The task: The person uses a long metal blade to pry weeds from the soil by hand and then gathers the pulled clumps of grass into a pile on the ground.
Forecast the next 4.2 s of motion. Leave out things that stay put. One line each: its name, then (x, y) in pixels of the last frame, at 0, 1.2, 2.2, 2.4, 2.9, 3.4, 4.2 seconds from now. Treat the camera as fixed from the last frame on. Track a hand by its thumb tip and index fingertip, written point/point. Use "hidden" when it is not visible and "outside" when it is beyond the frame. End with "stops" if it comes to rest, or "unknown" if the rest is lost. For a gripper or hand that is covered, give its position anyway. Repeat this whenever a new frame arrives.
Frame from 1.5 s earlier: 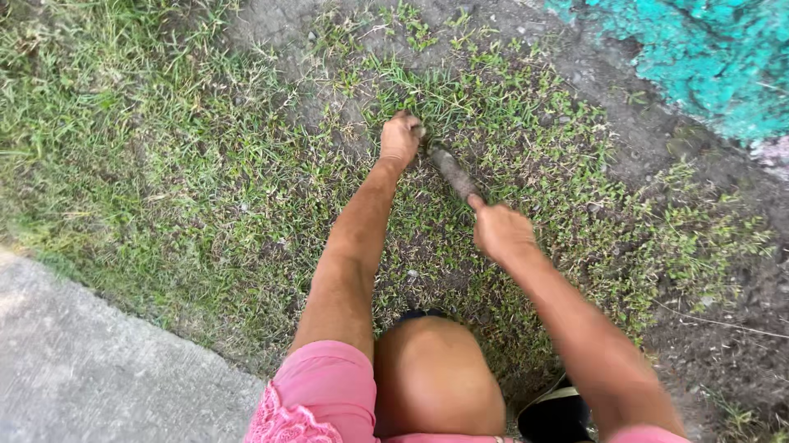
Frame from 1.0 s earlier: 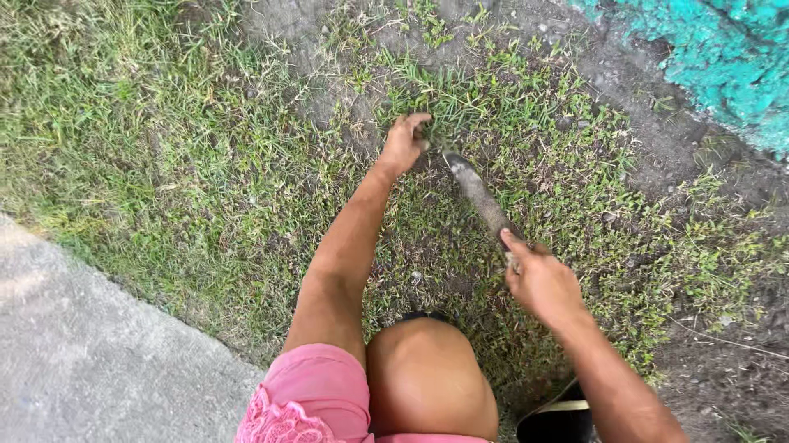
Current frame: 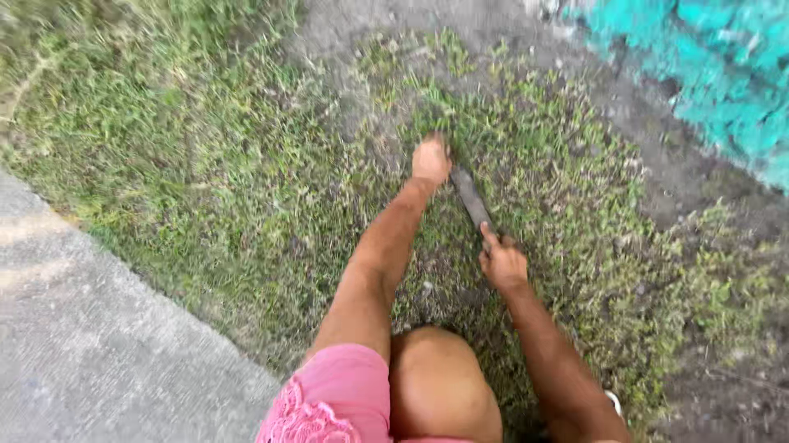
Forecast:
long metal blade: (473, 204) (463, 209) (465, 236) (471, 256) (472, 246) (466, 245) (464, 243)
bunch of green weeds: (441, 138) (428, 155) (440, 155) (439, 157) (435, 157) (429, 152) (344, 144)
left hand: (447, 170)/(441, 148) (425, 152)/(429, 150) (446, 160)/(435, 154) (450, 158)/(437, 146) (444, 159)/(430, 141) (439, 156)/(426, 140) (350, 142)/(348, 139)
right hand: (482, 256)/(482, 224) (471, 249)/(472, 224) (469, 274)/(470, 283) (474, 285)/(466, 300) (471, 285)/(466, 294) (469, 281)/(464, 291) (472, 272)/(465, 284)

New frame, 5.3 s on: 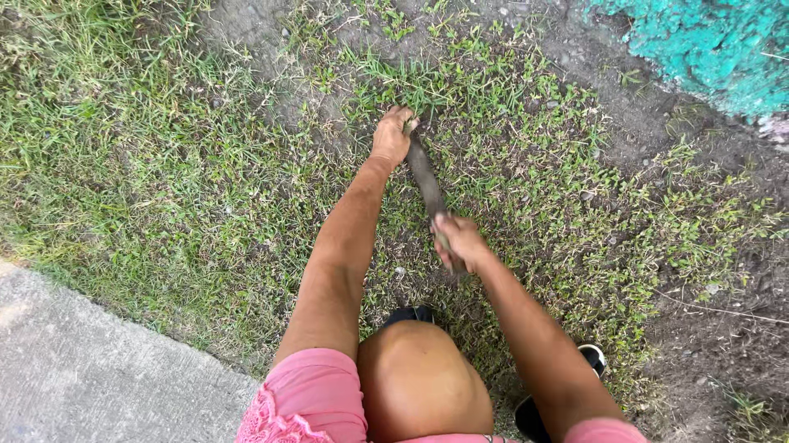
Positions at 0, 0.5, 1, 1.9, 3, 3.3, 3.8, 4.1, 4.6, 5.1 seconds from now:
long metal blade: (432, 194) (428, 198) (433, 206) (431, 201) (375, 195) (391, 204) (369, 177) (379, 181) (382, 182) (376, 187)
bunch of green weeds: (409, 123) (305, 151) (324, 144) (379, 116) (327, 123) (327, 116) (325, 111) (324, 113) (321, 121) (316, 114)
left hand: (410, 123)/(411, 117) (299, 149)/(299, 142) (331, 143)/(330, 138) (381, 135)/(380, 137) (333, 131)/(317, 124) (332, 127)/(322, 112) (337, 121)/(319, 112) (336, 119)/(315, 109) (332, 116)/(321, 118) (328, 119)/(319, 123)
right hand: (440, 216)/(435, 229) (447, 235)/(453, 241) (445, 240)/(444, 252) (442, 229)/(444, 239) (387, 214)/(387, 228) (399, 223)/(396, 235) (381, 207)/(379, 219) (388, 214)/(387, 227) (400, 215)/(404, 222) (390, 216)/(388, 228)

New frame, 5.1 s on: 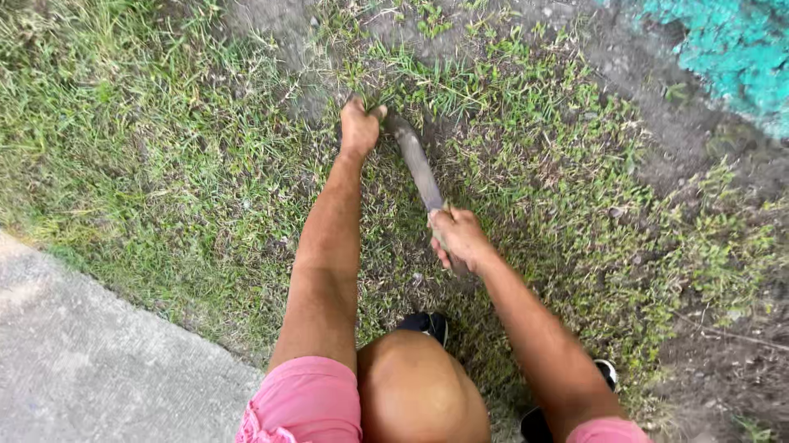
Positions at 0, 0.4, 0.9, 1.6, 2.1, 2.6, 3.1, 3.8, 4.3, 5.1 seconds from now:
long metal blade: (427, 187) (418, 182) (422, 201) (440, 187) (456, 199) (439, 203) (423, 177) (464, 192) (477, 220) (464, 207)
bunch of green weeds: (371, 106) (365, 111) (345, 106) (410, 112) (397, 113) (390, 112) (359, 119) (415, 120) (431, 108) (439, 110)
left hand: (383, 112)/(373, 115) (376, 106)/(372, 99) (360, 105)/(360, 94) (410, 130)/(407, 112) (401, 119)/(402, 110) (401, 117)/(397, 111) (373, 119)/(373, 110) (422, 137)/(415, 117) (439, 133)/(423, 101) (436, 120)/(429, 105)
right hand: (437, 218)/(432, 229) (426, 203)/(424, 219) (429, 222)/(426, 236) (447, 215)/(442, 230) (462, 229)/(462, 242) (446, 232)/(444, 245) (438, 216)/(441, 227) (466, 209)/(458, 226) (480, 239)/(473, 257) (465, 235)/(458, 250)

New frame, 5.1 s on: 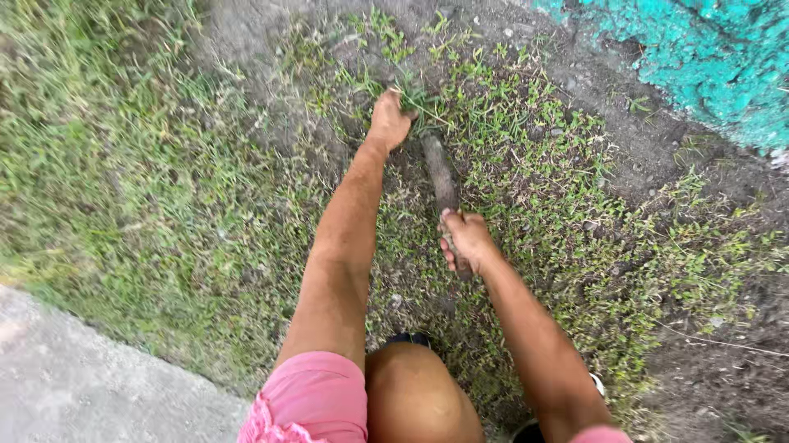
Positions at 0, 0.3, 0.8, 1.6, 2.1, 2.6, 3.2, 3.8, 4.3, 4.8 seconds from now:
long metal blade: (445, 191) (443, 183) (424, 178) (441, 189) (457, 209) (456, 198) (459, 186) (469, 206) (488, 246) (506, 196)
bunch of green weeds: (411, 100) (404, 102) (403, 108) (325, 117) (449, 149) (429, 128) (424, 117) (435, 155) (470, 172) (468, 91)
left hand: (409, 109)/(400, 96) (403, 111)/(399, 100) (395, 112)/(401, 100) (338, 111)/(338, 111) (438, 149)/(445, 133) (421, 130)/(420, 126) (420, 138)/(416, 128) (415, 172)/(424, 159) (452, 175)/(454, 166) (466, 108)/(467, 94)
right hand: (449, 218)/(445, 234) (451, 215)/(456, 222) (427, 204)/(430, 219) (446, 222)/(446, 228) (456, 216)/(452, 229) (461, 224)/(468, 226) (454, 224)/(459, 222) (467, 233)/(460, 247) (487, 274)/(479, 283) (503, 219)/(489, 234)

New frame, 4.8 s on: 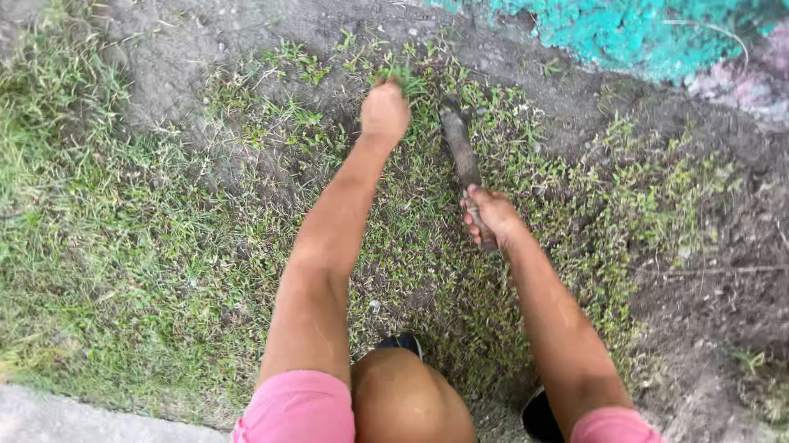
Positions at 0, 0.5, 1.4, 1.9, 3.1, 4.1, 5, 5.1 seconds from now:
long metal blade: (466, 166) (455, 164) (463, 197) (460, 302) (646, 422) (478, 284) (366, 240) (364, 238)
bunch of green weeds: (401, 81) (428, 85) (415, 161) (379, 124) outside hidden hidden hidden
left hand: (404, 97)/(401, 84) (423, 95)/(420, 87) (409, 164)/(403, 164) (386, 139)/(370, 149) outside (269, 198)/(260, 184) (284, 250)/(284, 243) (295, 245)/(295, 232)
right hand: (471, 189)/(463, 207) (463, 188)/(457, 209) (471, 227)/(467, 242) (482, 329)/(495, 332) outside (514, 315)/(531, 310) (386, 251)/(399, 260) (390, 247)/(403, 257)

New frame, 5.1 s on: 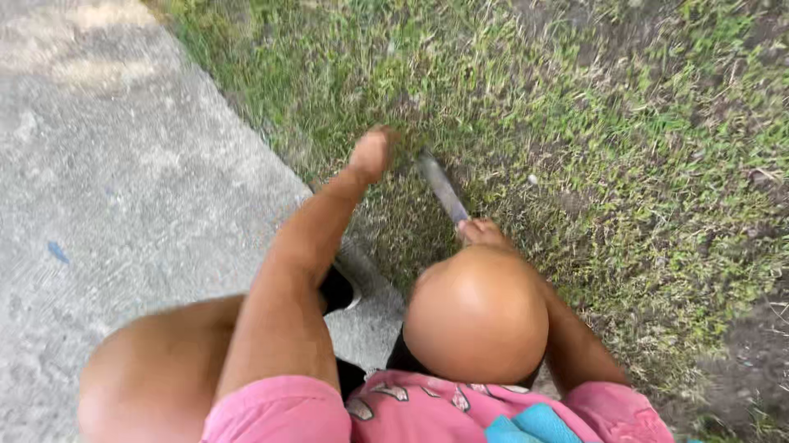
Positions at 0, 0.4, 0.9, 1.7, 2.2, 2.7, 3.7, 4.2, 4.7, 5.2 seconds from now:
long metal blade: (449, 199) (452, 184) (462, 204) (453, 207) (451, 202) (446, 212) (441, 207) (456, 201) (452, 214) (443, 199)
small tuft of grass: hidden (411, 141) (412, 154) (413, 153) (416, 149) (421, 147) (404, 146) (406, 148) (417, 93) (410, 145)
left hand: (383, 149)/(390, 136) (414, 159)/(404, 133) (412, 150)/(410, 148) (414, 150)/(411, 148) (418, 148)/(414, 148) (419, 144)/(417, 147) (405, 150)/(403, 151) (402, 149)/(401, 150) (416, 96)/(412, 96) (411, 144)/(408, 140)
right hand: (464, 229)/(466, 243) (472, 220)/(472, 235) (468, 225)/(473, 244) (468, 239)/(465, 246) (467, 244)/(468, 255) (464, 242)/(466, 259) (458, 240)/(465, 251) (469, 240)/(474, 249) (464, 246)/(465, 257) (456, 230)/(458, 239)

